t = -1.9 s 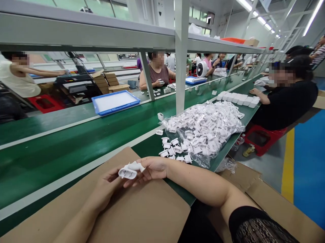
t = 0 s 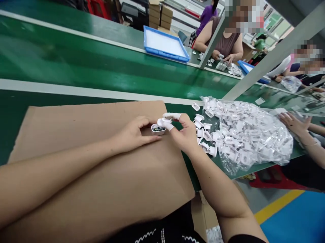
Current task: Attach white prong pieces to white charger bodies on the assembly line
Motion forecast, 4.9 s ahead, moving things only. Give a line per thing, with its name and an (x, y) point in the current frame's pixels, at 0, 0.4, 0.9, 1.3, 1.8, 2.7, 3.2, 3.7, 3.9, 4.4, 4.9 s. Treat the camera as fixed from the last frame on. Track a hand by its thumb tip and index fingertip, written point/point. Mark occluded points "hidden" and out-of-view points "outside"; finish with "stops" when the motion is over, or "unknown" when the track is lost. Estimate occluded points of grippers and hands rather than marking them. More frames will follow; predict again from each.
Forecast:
white charger body: (158, 129) (151, 128) (156, 129) (170, 108) (156, 86) (151, 86) (146, 81) (130, 76) (124, 77) (105, 73) (101, 78)
white prong piece: (164, 123) (150, 126) (157, 126) (162, 101) (149, 80) (154, 86) (147, 76) (132, 72) (125, 72) (106, 67) (97, 70)
white prong piece: hidden hidden hidden hidden (194, 114) (184, 110) (171, 119) (168, 121) (168, 121) (166, 121) (167, 124)
left hand: (162, 137)/(161, 126) (161, 133)/(159, 130) (162, 134)/(160, 130) (164, 113)/(158, 107) (159, 92)/(144, 80) (155, 88)/(151, 87) (149, 80)/(148, 78) (144, 80)/(141, 79) (137, 80)/(135, 79) (125, 84)/(121, 73) (109, 84)/(91, 63)
right hand: (166, 123)/(164, 116) (161, 127)/(155, 122) (163, 130)/(157, 126) (185, 111)/(191, 104) (197, 118)/(192, 111) (191, 117)/(185, 107) (178, 125)/(169, 121) (173, 126)/(165, 120) (173, 125)/(164, 121) (175, 128)/(167, 127) (172, 129)/(162, 125)

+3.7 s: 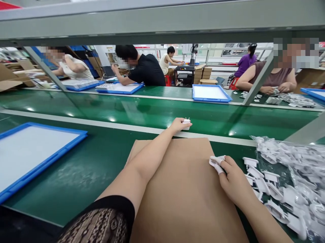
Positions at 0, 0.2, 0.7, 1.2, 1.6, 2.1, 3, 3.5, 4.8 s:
white charger body: (186, 125) (183, 126) (173, 124) (167, 125) (184, 133) (219, 174) (194, 131) hidden (174, 130)
white prong piece: (187, 121) (183, 121) (173, 119) (167, 120) (185, 129) (229, 175) (198, 125) hidden (151, 128)
white charger body: hidden hidden (294, 138) (294, 138) (294, 138) (294, 138) (294, 138) (294, 138) (214, 172)
white prong piece: (214, 162) (214, 161) (212, 162) (213, 166) (211, 179) (220, 180) (215, 179) (210, 179) (220, 165)
left hand: (192, 124)/(190, 123) (188, 124)/(185, 123) (180, 128)/(177, 120) (170, 128)/(164, 116) (187, 136)/(182, 130) (212, 173)/(216, 167) (194, 127)/(191, 124) unknown
right hand: (220, 168)/(211, 161) (220, 168)/(210, 161) (222, 171)/(213, 168) (219, 172)/(208, 166) (213, 184)/(206, 168) (216, 169)/(215, 162) (218, 184)/(216, 168) (212, 184)/(210, 180) (220, 169)/(219, 158)

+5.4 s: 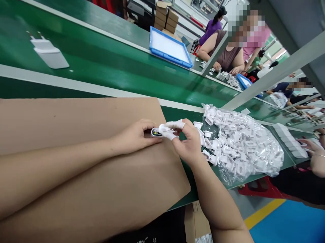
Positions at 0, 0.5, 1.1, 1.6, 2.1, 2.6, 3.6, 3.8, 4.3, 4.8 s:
white charger body: (156, 132) (155, 133) (155, 134) (155, 134) (155, 137) (157, 134) (162, 137) (162, 137) (166, 127) (161, 105)
white prong piece: (163, 129) (157, 131) (158, 131) (158, 132) (158, 134) (163, 132) (171, 136) (170, 135) (168, 117) (157, 96)
left hand: (164, 139)/(163, 135) (163, 139)/(158, 137) (163, 140)/(157, 139) (163, 140)/(157, 138) (164, 140)/(160, 137) (165, 137)/(162, 134) (161, 141)/(155, 141) (161, 140)/(158, 137) (160, 125)/(157, 114) (157, 103)/(148, 94)
right hand: (167, 132)/(165, 127) (167, 134)/(161, 135) (166, 136)/(164, 137) (168, 134)/(157, 131) (166, 134)/(159, 130) (166, 132)/(164, 129) (165, 137)/(165, 131) (163, 137)/(164, 131) (173, 125)/(179, 115) (196, 135)/(191, 131)

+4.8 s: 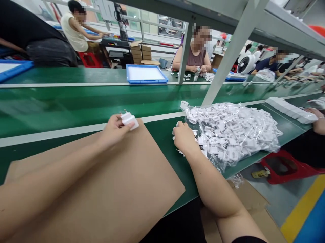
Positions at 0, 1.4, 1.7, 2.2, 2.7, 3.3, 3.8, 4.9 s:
white charger body: (132, 123) (86, 114) stops
white prong piece: (126, 117) (79, 109) stops
white charger body: (184, 105) (166, 106) (146, 129) (128, 148) (121, 148) (116, 151) (140, 130) (118, 105)
white prong piece: hidden (169, 134) (160, 126) (85, 143) (94, 146) (97, 150) (139, 127) (114, 98)
left hand: (134, 122)/(127, 117) (166, 110)/(163, 105) (150, 132)/(145, 128) (146, 152)/(147, 148) (146, 152)/(147, 149) (147, 152)/(146, 149) (147, 135)/(144, 131) unknown
right hand: (179, 136)/(174, 135) (160, 140)/(156, 137) (159, 128)/(159, 126) (148, 143)/(141, 140) (154, 146)/(144, 146) (154, 146)/(146, 147) (155, 141)/(157, 130) (157, 140)/(155, 133)

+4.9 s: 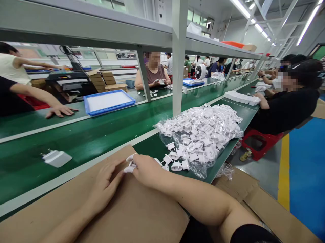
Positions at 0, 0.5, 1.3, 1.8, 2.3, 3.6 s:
white prong piece: (132, 165) (127, 169) (125, 164) (127, 167) (126, 170) (124, 170)
right hand: (131, 169)/(128, 163) (123, 174)/(124, 161) (121, 167)/(129, 156) (122, 169)/(124, 159) (126, 168)/(120, 166) (112, 177)/(122, 165)

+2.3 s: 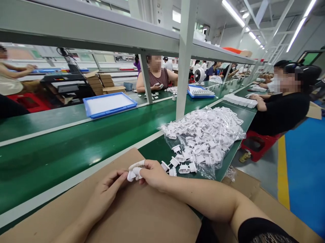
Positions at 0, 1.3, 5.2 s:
right hand: (135, 172)/(128, 170) (123, 182)/(131, 169) unknown

